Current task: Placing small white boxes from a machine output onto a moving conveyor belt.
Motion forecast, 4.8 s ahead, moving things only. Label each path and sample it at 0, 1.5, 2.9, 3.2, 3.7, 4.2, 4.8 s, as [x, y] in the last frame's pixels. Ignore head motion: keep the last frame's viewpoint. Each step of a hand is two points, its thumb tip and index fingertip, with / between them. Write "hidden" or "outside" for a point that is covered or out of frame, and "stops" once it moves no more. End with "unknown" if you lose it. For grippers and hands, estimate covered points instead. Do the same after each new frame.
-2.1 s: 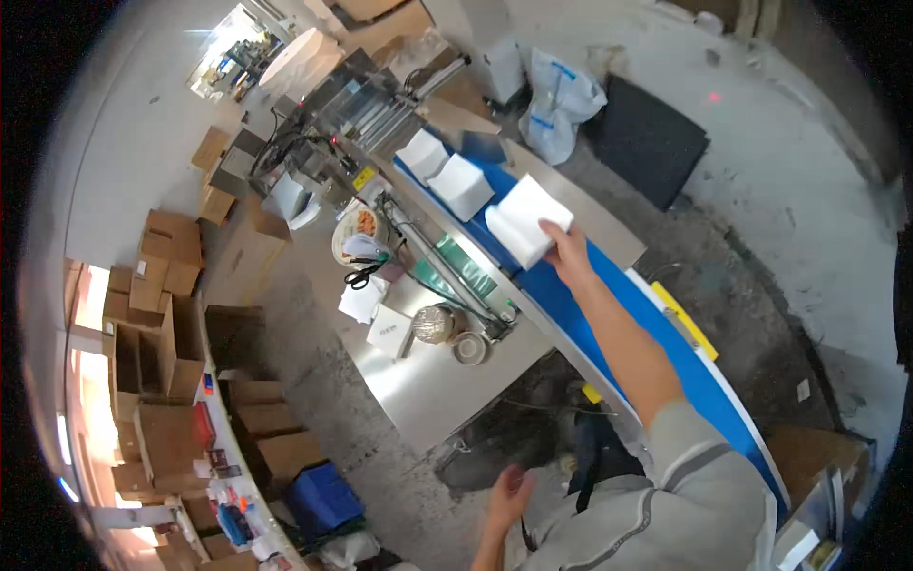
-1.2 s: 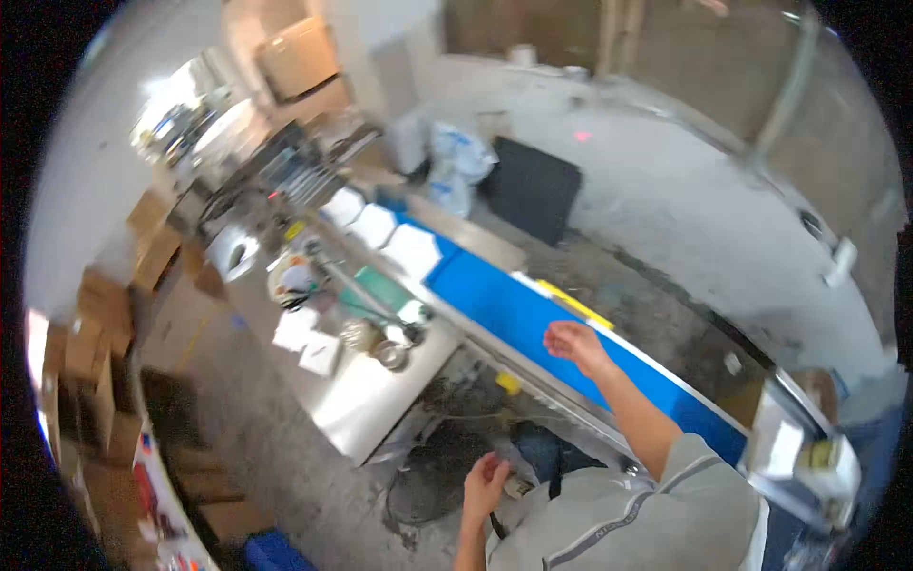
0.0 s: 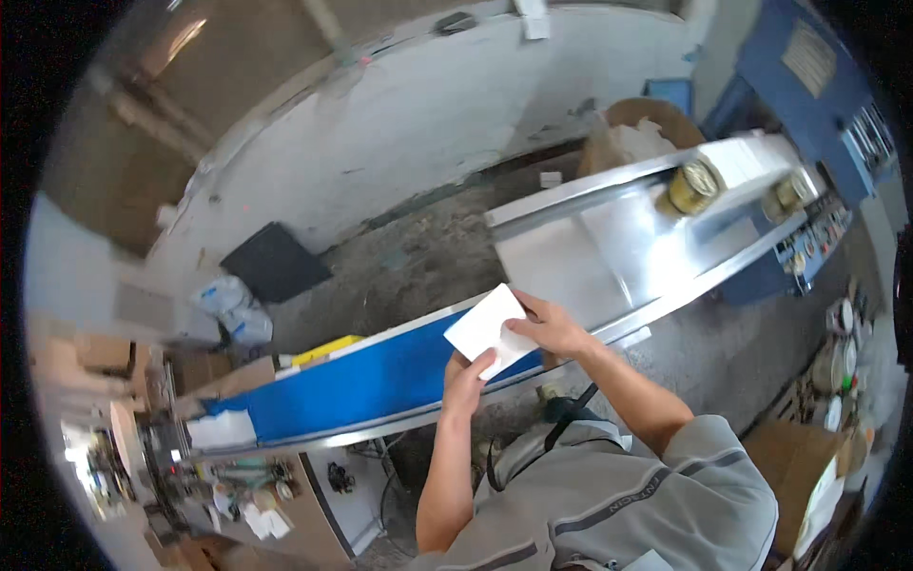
white napkin stack: [492, 331] [258, 426] hidden hidden hidden hidden hidden
left hand: [493, 353]/[484, 337] [378, 508]/[381, 507] [639, 448]/[632, 445] [708, 432]/[706, 420] [784, 370]/[779, 361] [809, 310]/[802, 303] [818, 331]/[806, 334]
right hand: [511, 324]/[509, 300] [268, 417]/[278, 401] [706, 402]/[700, 392] [761, 396]/[754, 389] [794, 395]/[787, 397] [840, 304]/[835, 305] [839, 231]/[834, 232]

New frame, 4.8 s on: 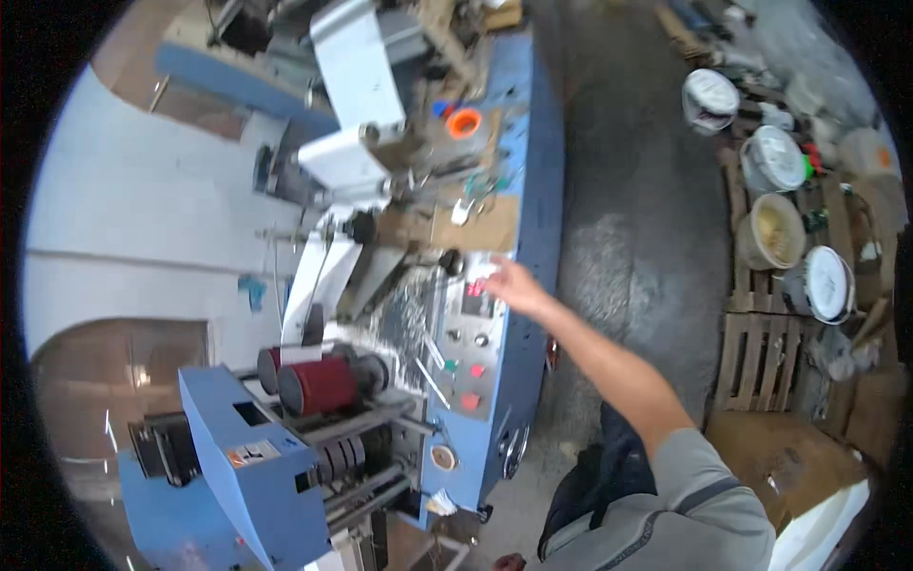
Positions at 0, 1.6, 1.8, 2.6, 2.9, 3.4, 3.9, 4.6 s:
left hand: [528, 557]/[528, 551] [583, 569]/[584, 570] [586, 564]/[587, 566] [600, 546]/[601, 546] [595, 542]/[594, 539] [573, 544]/[575, 536] outside outside

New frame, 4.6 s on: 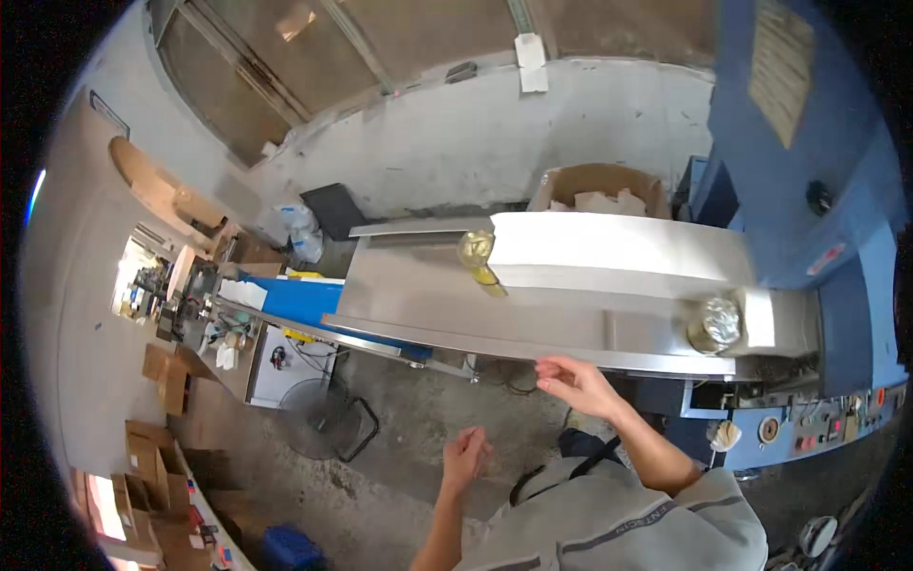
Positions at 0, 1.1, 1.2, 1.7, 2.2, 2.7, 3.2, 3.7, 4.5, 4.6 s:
yellowish foil-topped jar: [478, 250] [460, 261] [441, 277] [453, 303] stops
white printed napkin stack: hidden [482, 233] [482, 233] [517, 231] [489, 240] [392, 266] [363, 253] stops
white printed napkin stack: hidden hidden hidden [554, 249] [554, 249] [554, 249] [554, 249] [556, 241] [425, 254] [410, 240]
left hand: [484, 435]/[488, 434] [415, 254]/[425, 259] [445, 240]/[455, 247] [536, 240]/[508, 211] [490, 240]/[476, 214] [372, 269]/[380, 254] [438, 237]/[442, 231] [570, 239]/[542, 208] [409, 263]/[407, 247] [387, 250]/[381, 236]
right hand: [547, 385]/[544, 364] [463, 284]/[452, 253] [454, 300]/[441, 274] [477, 329]/[482, 291] [494, 297]/[498, 278] [523, 278]/[534, 264] [517, 288]/[527, 271] [571, 307]/[572, 289] [560, 280]/[565, 264] [561, 279]/[568, 263]

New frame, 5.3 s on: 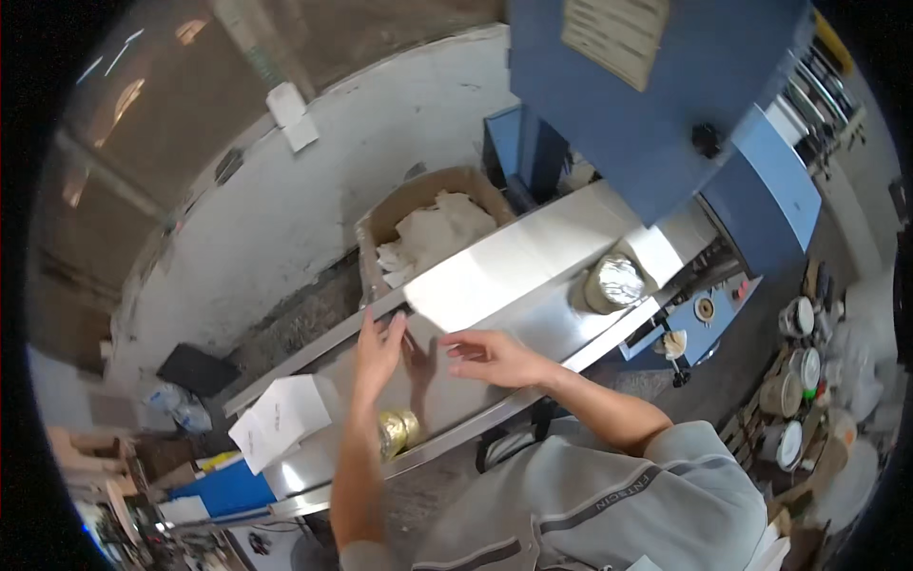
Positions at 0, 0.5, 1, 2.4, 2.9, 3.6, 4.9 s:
white printed napkin stack: [444, 297] [462, 294] [417, 330] [314, 392] stops
white printed napkin stack: hidden [497, 274] [497, 274] [499, 274] [461, 305] [371, 371] [362, 365]
left hand: [411, 319]/[385, 309] [473, 280]/[421, 264] [382, 343]/[364, 314] [511, 254]/[465, 238] [430, 305]/[404, 277] [432, 360]/[426, 358] [552, 227]/[521, 227]
right hand: [461, 369]/[450, 342] [524, 348]/[506, 325] [505, 336]/[490, 315] [556, 321]/[537, 299] [548, 303]/[534, 284] [539, 295]/[529, 275] [502, 405]/[481, 384]

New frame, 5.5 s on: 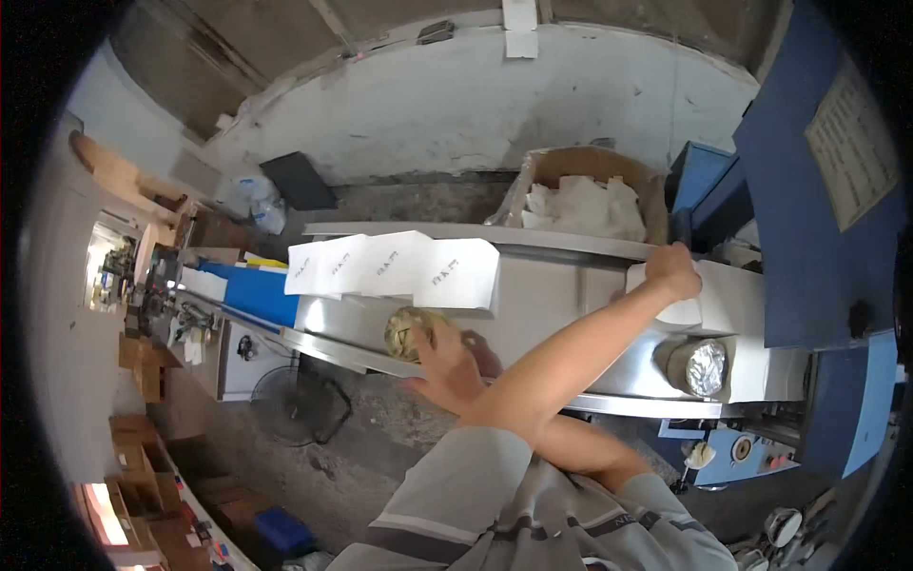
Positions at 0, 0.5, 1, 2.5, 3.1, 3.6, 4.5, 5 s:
yellowish foil-topped jar: [414, 334] [510, 333] [620, 329] [633, 325] [622, 330] [654, 360] [710, 395] [696, 394]
white printed napkin stack: [663, 295] [629, 279] [543, 275] [533, 268] stops
white printed napkin stack: hidden [710, 291] [710, 291] [696, 299] [670, 272] [650, 281] [617, 282] [617, 282]
white printed napkin stack: hidden hidden hidden hidden [736, 291] [736, 291] [701, 299] [697, 299]
left hand: [690, 277]/[681, 264] [629, 253]/[630, 241] [516, 257]/[528, 237] [681, 259]/[673, 251] [635, 249]/[638, 239] [616, 255]/[620, 245] [679, 290]/[659, 303] [690, 267]/[671, 282]
right hand: [410, 383]/[419, 326] [441, 380]/[437, 340] [607, 354]/[645, 311] [620, 365]/[651, 322] [645, 345]/[700, 317] [622, 382]/[689, 344] [662, 424]/[731, 381] [656, 428]/[719, 377]

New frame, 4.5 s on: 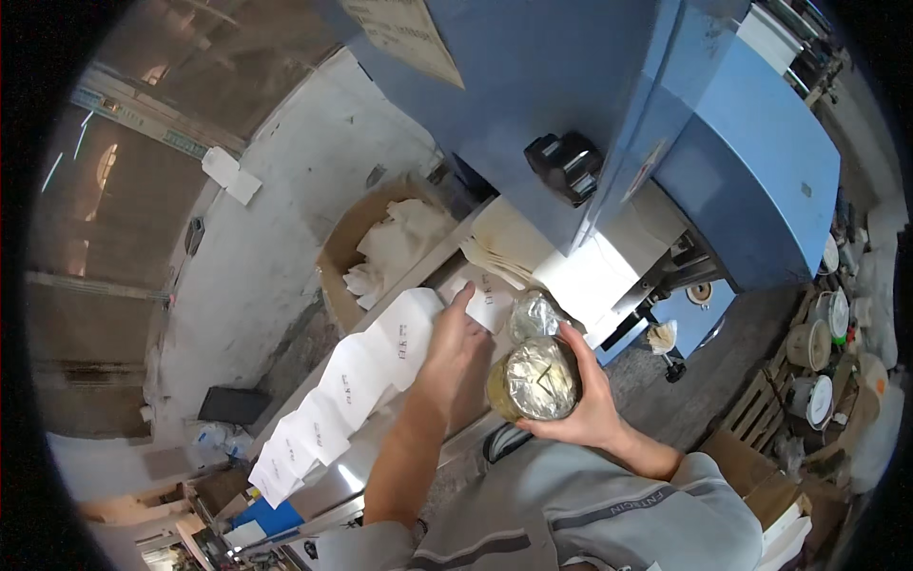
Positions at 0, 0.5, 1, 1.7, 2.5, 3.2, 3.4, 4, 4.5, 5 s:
yellowish foil-topped jar: [534, 381] [524, 391] [520, 393] [529, 393] [527, 398] [471, 253] [507, 248] [519, 244] stops
white printed napkin stack: [492, 271] [490, 275] [509, 241] [530, 236] [527, 240] [277, 362] [296, 416] [367, 483] [394, 506] [374, 561]
left hand: [472, 281]/[482, 294] [463, 253]/[477, 267] [496, 240]/[492, 242] [554, 200]/[528, 198] [532, 202]/[520, 204] [267, 375]/[263, 334] [290, 424]/[285, 382] [371, 478]/[368, 447] [375, 506]/[366, 470] [380, 556]/[356, 533]
right hand: [529, 424]/[570, 326] [529, 429]/[556, 331] [528, 429]/[551, 331] [534, 429]/[557, 333] [530, 434]/[551, 339] [461, 271]/[488, 201] [506, 246]/[513, 211] [407, 470]/[406, 431] [410, 476]/[420, 442] [379, 542]/[367, 494]

